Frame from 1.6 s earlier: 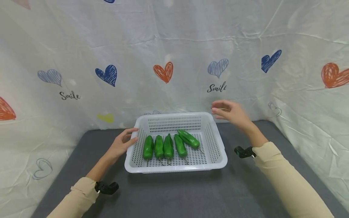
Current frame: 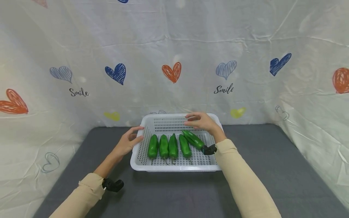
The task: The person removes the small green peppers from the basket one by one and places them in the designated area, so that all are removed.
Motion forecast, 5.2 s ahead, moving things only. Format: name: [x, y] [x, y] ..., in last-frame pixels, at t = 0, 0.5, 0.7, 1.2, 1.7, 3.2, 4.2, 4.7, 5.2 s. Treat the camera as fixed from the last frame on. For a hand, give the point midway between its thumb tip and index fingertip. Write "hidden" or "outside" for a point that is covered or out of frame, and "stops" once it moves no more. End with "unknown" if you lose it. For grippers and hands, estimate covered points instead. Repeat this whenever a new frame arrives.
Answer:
small green pepper: [194, 140] [194, 140] [194, 140] [194, 141] [192, 138] [199, 122] [219, 124] [229, 124] [236, 125]
right hand: [184, 121] [185, 127] [185, 130] [186, 136] [185, 132] [195, 112] [216, 115] [227, 115] [236, 117]

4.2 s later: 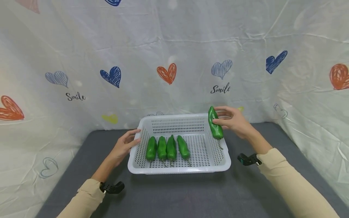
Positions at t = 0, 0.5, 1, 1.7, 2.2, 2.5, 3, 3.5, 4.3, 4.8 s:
small green pepper: [215, 124] [226, 123] [234, 125] [230, 135] stops
right hand: [213, 115] [224, 115] [233, 117] [228, 127] [225, 128] [225, 129] [225, 130] [227, 129] [229, 117] [211, 108]

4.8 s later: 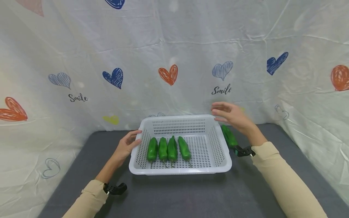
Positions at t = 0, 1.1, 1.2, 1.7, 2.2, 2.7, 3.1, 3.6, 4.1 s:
right hand: [212, 109] [180, 116] [179, 118] [175, 126] [176, 134] [176, 139] stops

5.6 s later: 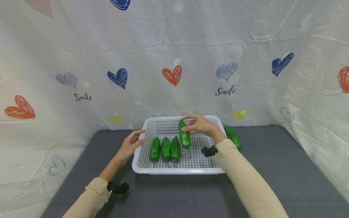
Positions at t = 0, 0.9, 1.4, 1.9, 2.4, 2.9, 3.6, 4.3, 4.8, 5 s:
small green pepper: [184, 135] [188, 129] [198, 129] [209, 127] [219, 125] [231, 122] [240, 126] [243, 134] [243, 138] [242, 138]
right hand: [180, 125] [185, 119] [194, 118] [206, 116] [217, 114] [230, 111] [239, 116] [241, 125] [240, 129] [240, 129]

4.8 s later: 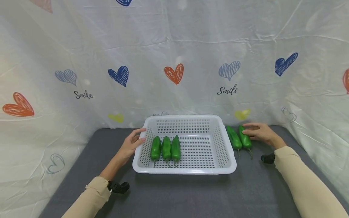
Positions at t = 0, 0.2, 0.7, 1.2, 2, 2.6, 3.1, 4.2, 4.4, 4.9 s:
right hand: [242, 129] [241, 129] [242, 129] [246, 127] [237, 120] [220, 115] [209, 112] [187, 111] [181, 116] [173, 127]

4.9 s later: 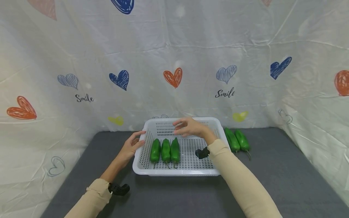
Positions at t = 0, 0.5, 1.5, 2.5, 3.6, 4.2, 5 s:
small green pepper: [175, 151] [175, 151] [175, 152] [175, 152] [175, 144] [176, 133] [183, 127]
right hand: [172, 129] [172, 138] [171, 141] [171, 141] [171, 134] [174, 124] [181, 118]

